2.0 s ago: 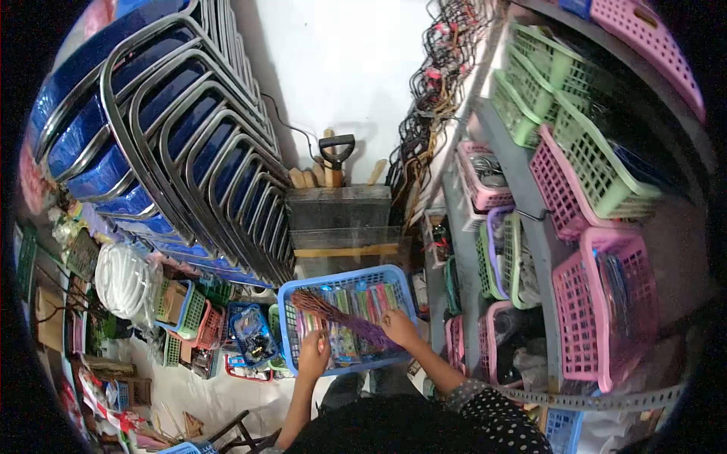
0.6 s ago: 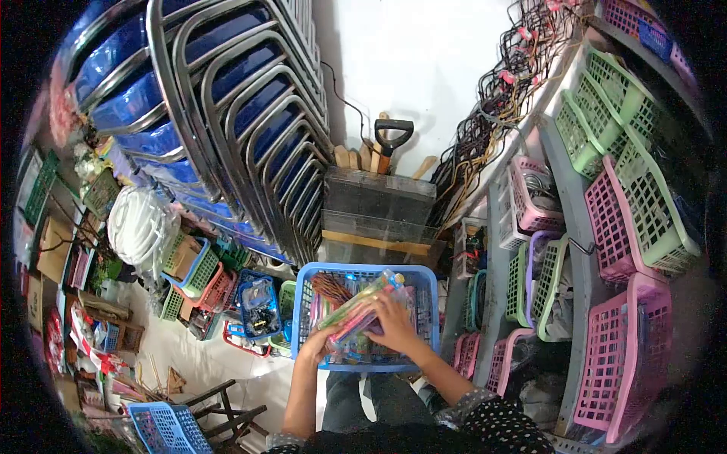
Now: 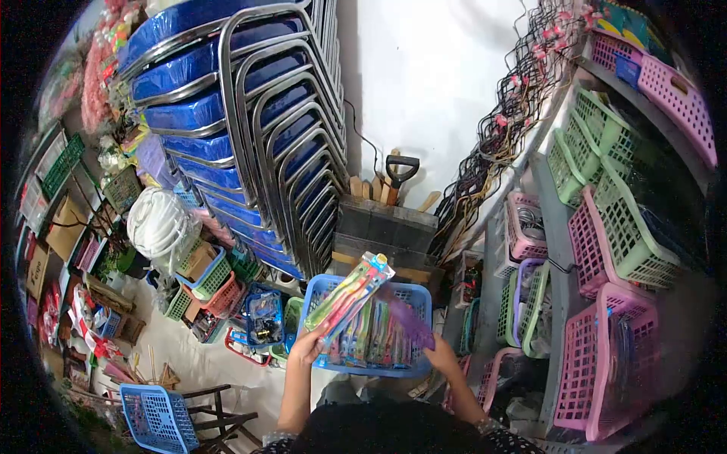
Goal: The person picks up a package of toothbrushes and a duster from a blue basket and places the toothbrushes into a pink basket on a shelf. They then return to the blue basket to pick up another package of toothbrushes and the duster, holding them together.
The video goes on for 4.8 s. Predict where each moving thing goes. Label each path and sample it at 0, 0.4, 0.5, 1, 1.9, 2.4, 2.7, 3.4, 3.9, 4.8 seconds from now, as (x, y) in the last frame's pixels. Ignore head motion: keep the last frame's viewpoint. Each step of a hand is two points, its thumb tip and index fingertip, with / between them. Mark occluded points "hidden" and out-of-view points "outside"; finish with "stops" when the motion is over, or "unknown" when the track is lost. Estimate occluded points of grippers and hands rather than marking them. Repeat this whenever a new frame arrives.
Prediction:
brown and purple duster: (404, 318) (374, 309) (360, 331) (363, 302) (389, 291) (383, 302) (367, 309) (443, 242) (463, 236) (366, 294)
green and pink toothbrush packs: (349, 297) (364, 267) (360, 265) (345, 259) (332, 286) (331, 298) (331, 295) (368, 306) (371, 296) (335, 272)
left hand: (327, 325)/(327, 314) (329, 310)/(334, 295) (328, 306)/(332, 292) (319, 312)/(319, 296) (304, 318)/(307, 303) (304, 325)/(309, 309) (302, 323)/(306, 308) (327, 347)/(352, 326) (333, 314)/(344, 307) (299, 298)/(311, 290)
right hand: (424, 348)/(430, 336) (434, 353)/(441, 334) (427, 359)/(433, 337) (414, 351)/(421, 335) (406, 359)/(420, 345) (390, 372)/(409, 359) (392, 370)/(408, 359) (392, 298)/(399, 287) (405, 292)/(413, 281) (408, 348)/(417, 341)

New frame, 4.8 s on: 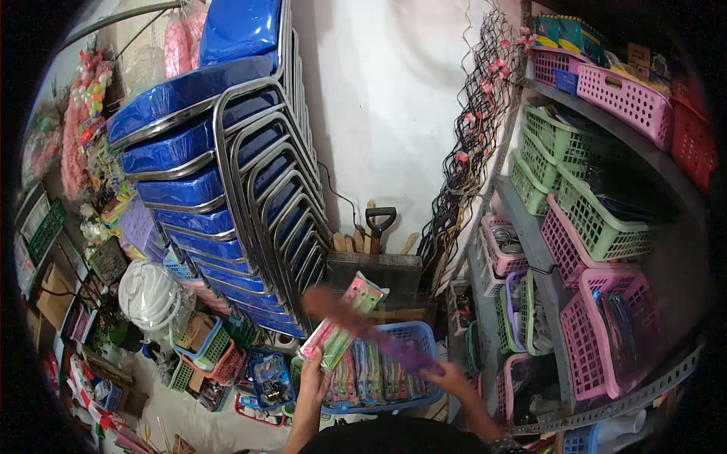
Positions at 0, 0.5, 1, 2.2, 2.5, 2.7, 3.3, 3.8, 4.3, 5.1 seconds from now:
brown and purple duster: (375, 336) (348, 373) (345, 367) (411, 338) (369, 376) (371, 371) (383, 374) stops
green and pink toothbrush packs: (344, 321) (342, 325) (341, 325) (337, 333) (321, 341) (329, 346) (445, 345) (610, 305) (630, 307) (608, 326)
left hand: (316, 350)/(325, 342) (307, 355)/(313, 345) (306, 358)/(310, 350) (303, 351)/(312, 344) (287, 357)/(297, 352) (294, 361)/(305, 358) (391, 339)/(403, 338) (573, 267)/(576, 270) (621, 291)/(618, 283) (602, 316)/(606, 300)
right hand: (424, 374)/(430, 366) (399, 400)/(408, 393) (389, 400)/(400, 391) (428, 374)/(437, 377) (401, 387)/(412, 390) (398, 386)/(409, 384) (527, 328)/(508, 324) (652, 341)/(659, 332) (659, 320)/(673, 318) (617, 352)/(624, 351)

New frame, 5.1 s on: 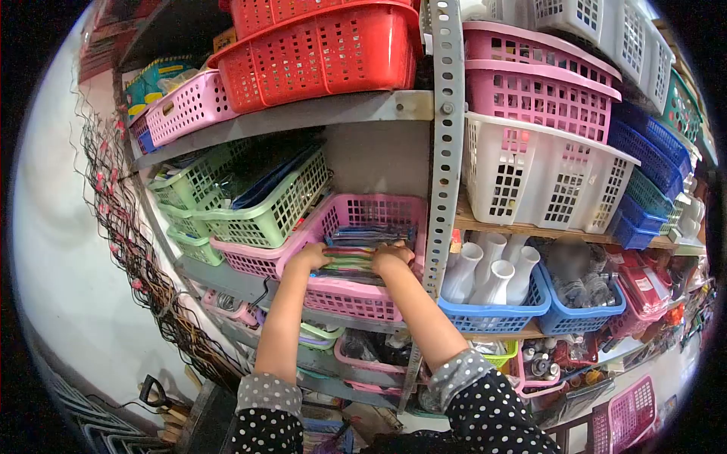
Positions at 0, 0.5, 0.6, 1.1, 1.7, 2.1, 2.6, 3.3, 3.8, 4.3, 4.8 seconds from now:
brown and purple duster: outside outside outside outside outside outside outside outside outside (265, 411) outside
left hand: (335, 264)/(326, 250) (337, 283)/(329, 254) (338, 279)/(328, 256) (332, 255)/(326, 249) (271, 404)/(269, 397) outside outside outside outside outside outside
right hand: (377, 266)/(383, 255) (374, 270)/(383, 250) (371, 270)/(385, 253) (369, 259)/(382, 250) (302, 365)/(300, 363) outside outside outside (310, 451)/(292, 434) (316, 420)/(302, 408) (330, 437)/(317, 425)

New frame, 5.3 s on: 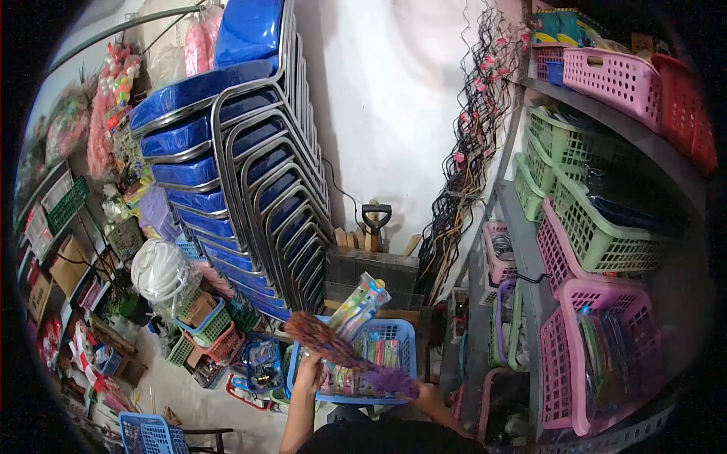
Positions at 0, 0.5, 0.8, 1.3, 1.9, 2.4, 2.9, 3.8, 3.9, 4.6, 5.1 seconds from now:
brown and purple duster: (354, 360) (377, 358) (420, 339) (391, 341) (360, 318) (374, 311) (396, 286) (448, 256) (436, 254) (419, 308) (380, 335)
multicolored toothbrush packs: (351, 314) (380, 312) (381, 331) (367, 326) (329, 311) (316, 317) (336, 332) (367, 314) (375, 313) (366, 288) (371, 286)
left hand: (317, 346)/(324, 342) (341, 340)/(353, 336) (346, 339)/(358, 339) (331, 340)/(341, 340) (296, 320)/(312, 320) (289, 322)/(304, 325) (307, 360)/(323, 337) (339, 326)/(357, 320) (351, 324)/(361, 320) (347, 313)/(347, 303) (336, 318)/(337, 309)
right hand: (398, 394)/(408, 383) (415, 398)/(424, 389) (431, 389)/(442, 383) (411, 390)/(423, 385) (376, 369)/(391, 365) (374, 354)/(389, 357) (364, 319)/(367, 315) (402, 312)/(409, 303) (411, 317)/(421, 306) (441, 363)/(446, 361) (430, 359)/(439, 352)

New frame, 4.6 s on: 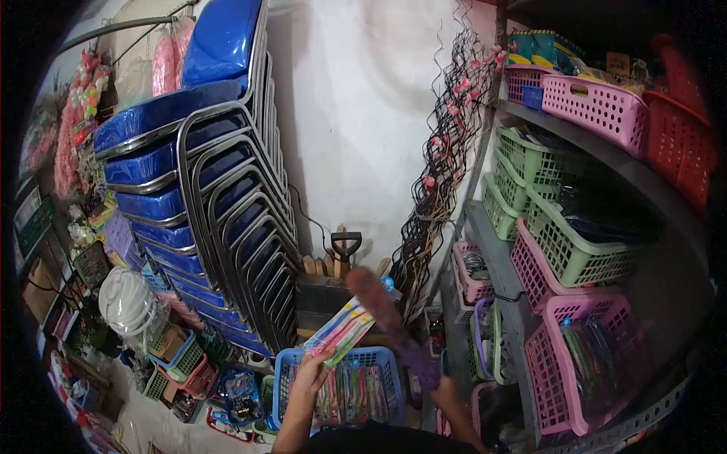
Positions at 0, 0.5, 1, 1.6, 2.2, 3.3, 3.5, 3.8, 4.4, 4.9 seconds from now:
brown and purple duster: (399, 335) (365, 366) (367, 359) (350, 358) (327, 379) (344, 398) stops
multicolored toothbrush packs: (348, 323) (351, 320) (328, 331) (295, 343) (284, 354) (289, 375) (318, 384) (378, 395) (582, 379) (632, 303)
left hand: (331, 350)/(329, 340) (319, 355)/(318, 345) (302, 357)/(305, 347) (270, 367)/(273, 357) (257, 377)/(260, 366) (243, 384)/(252, 377) (269, 384)/(279, 376) (329, 381)/(343, 374) (533, 341)/(542, 329) (611, 306)/(615, 303)
right hand: (428, 387)/(432, 384) (418, 385)/(425, 377) (407, 393)/(412, 386) (381, 408)/(387, 401) (361, 413)/(367, 407) (351, 379)/(350, 377) (388, 372)/(366, 372) (443, 404)/(427, 396) (607, 421)/(619, 400) (661, 301)/(673, 300)

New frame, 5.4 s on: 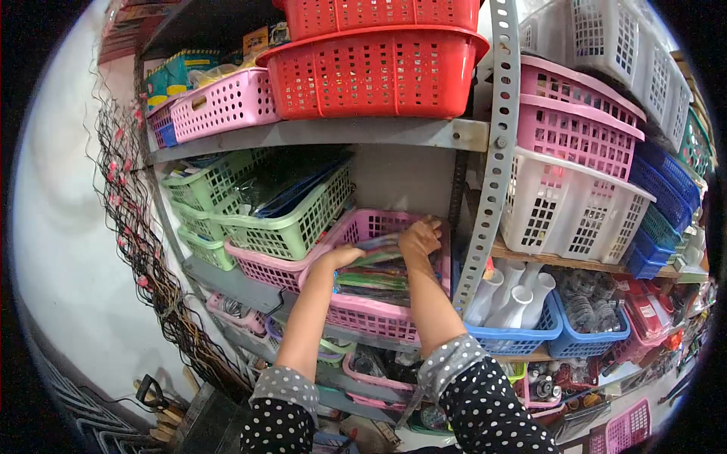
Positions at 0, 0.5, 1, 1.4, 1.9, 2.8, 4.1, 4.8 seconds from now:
multicolored toothbrush packs: (377, 249) (378, 258) (375, 255) (369, 267) (369, 267) hidden hidden hidden
left hand: (363, 255)/(357, 251) (356, 268)/(361, 261) (354, 264)/(356, 260) (350, 234)/(352, 220) outside outside outside outside
right hand: (404, 228)/(426, 220) (395, 264)/(408, 251) (393, 258)/(400, 251) (372, 233)/(379, 218) (275, 417)/(265, 407) outside outside/(326, 445) outside/(303, 452)

